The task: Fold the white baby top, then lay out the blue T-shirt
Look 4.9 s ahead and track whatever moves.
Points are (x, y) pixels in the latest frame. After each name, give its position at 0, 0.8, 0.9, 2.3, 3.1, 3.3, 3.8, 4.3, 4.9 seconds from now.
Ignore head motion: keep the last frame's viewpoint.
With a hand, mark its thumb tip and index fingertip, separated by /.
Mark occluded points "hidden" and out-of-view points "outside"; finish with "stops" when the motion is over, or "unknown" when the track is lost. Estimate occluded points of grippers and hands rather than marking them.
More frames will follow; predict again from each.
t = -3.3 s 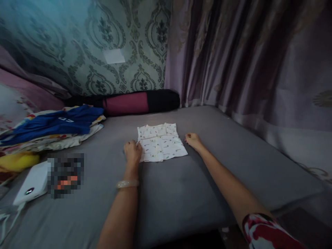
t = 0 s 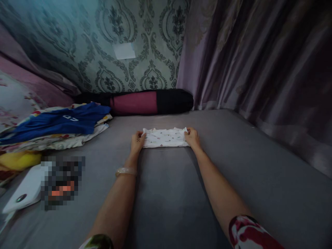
left hand: (145, 133)/(144, 133) (151, 132)/(151, 129) (157, 133)/(157, 130) (154, 137)/(147, 133) (144, 135)/(141, 132) (154, 136)/(149, 131) (155, 138)/(151, 134) (160, 140)/(155, 134) (164, 139)/(162, 134)
right hand: (186, 132)/(186, 129) (180, 129)/(178, 127) (173, 132)/(171, 128) (176, 137)/(180, 131) (181, 134)/(187, 130) (175, 136)/(180, 130) (175, 136)/(181, 131) (170, 139)/(174, 132) (166, 139)/(167, 133)

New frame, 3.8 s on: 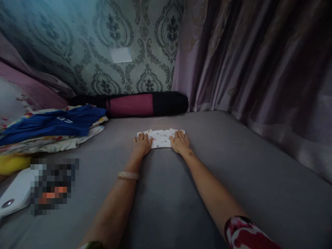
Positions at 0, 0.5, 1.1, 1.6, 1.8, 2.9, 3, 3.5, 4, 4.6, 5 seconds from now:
left hand: (152, 139)/(147, 135) (156, 140)/(152, 135) (160, 140)/(158, 134) (154, 138)/(155, 136) (145, 138)/(146, 135) (137, 140)/(140, 136) (137, 139)/(140, 136) (136, 137)/(139, 135) (135, 138)/(136, 134) (147, 139)/(152, 135) (149, 140)/(152, 137)
right hand: (171, 136)/(176, 132) (166, 139)/(170, 133) (162, 139)/(163, 133) (160, 137)/(162, 133) (155, 137)/(158, 132) (149, 137)/(152, 131) (148, 137)/(151, 131) (145, 138)/(149, 131) (137, 141)/(138, 134) (150, 140)/(150, 134) (153, 140)/(153, 133)

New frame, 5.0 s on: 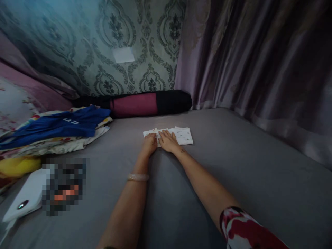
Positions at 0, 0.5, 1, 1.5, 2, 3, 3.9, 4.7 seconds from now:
white patterned baby top: (169, 136) (167, 138) (168, 138) (168, 137) (168, 137) (167, 137) (172, 143) (171, 157)
left hand: (155, 139)/(157, 136) (163, 139)/(162, 135) (163, 139)/(162, 135) (162, 138)/(158, 133) (155, 135)/(156, 135) (152, 134)/(151, 132) (148, 144)/(151, 143) (160, 153)/(163, 149)
right hand: (159, 139)/(159, 132) (166, 136)/(168, 131) (173, 131)/(176, 127) (176, 133)/(180, 129) (183, 132)/(179, 132) (183, 132)/(180, 129) (199, 142)/(192, 140) (182, 150)/(177, 148)

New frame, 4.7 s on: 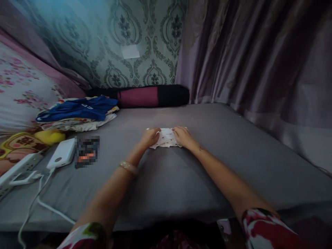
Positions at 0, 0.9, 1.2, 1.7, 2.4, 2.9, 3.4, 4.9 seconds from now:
left hand: (158, 134)/(161, 131) (169, 144)/(167, 131) (163, 134)/(165, 128) (165, 136)/(166, 131) (166, 136)/(165, 131) (164, 135)/(161, 130) (162, 134)/(160, 129) (154, 131)/(154, 129)
right hand: (175, 132)/(172, 131) (168, 135)/(166, 130) (168, 134)/(168, 127) unknown

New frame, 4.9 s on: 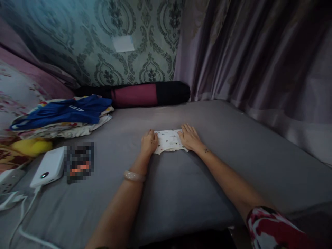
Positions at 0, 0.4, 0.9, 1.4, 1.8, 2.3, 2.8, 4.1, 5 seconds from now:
left hand: (155, 134)/(155, 131) (151, 133)/(152, 131) (150, 132)/(152, 131) (147, 131)/(149, 129) (140, 130)/(142, 127) (140, 130)/(141, 127) (139, 130)/(140, 127) (168, 140)/(165, 133) (159, 136)/(156, 133)
right hand: (180, 133)/(183, 127) (178, 135)/(181, 129) (168, 137)/(170, 130) (161, 136)/(163, 130) (159, 138)/(162, 132) (151, 140)/(155, 133) (147, 142)/(146, 134) (174, 139)/(172, 132) (182, 136)/(183, 130)

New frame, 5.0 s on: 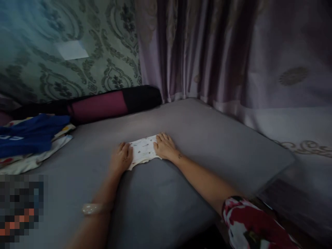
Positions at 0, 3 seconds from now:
white patterned baby top: (144, 149) (227, 128)
left hand: (131, 148)/(129, 145) (212, 135)/(210, 135)
right hand: (155, 143)/(157, 136) (245, 121)/(239, 118)

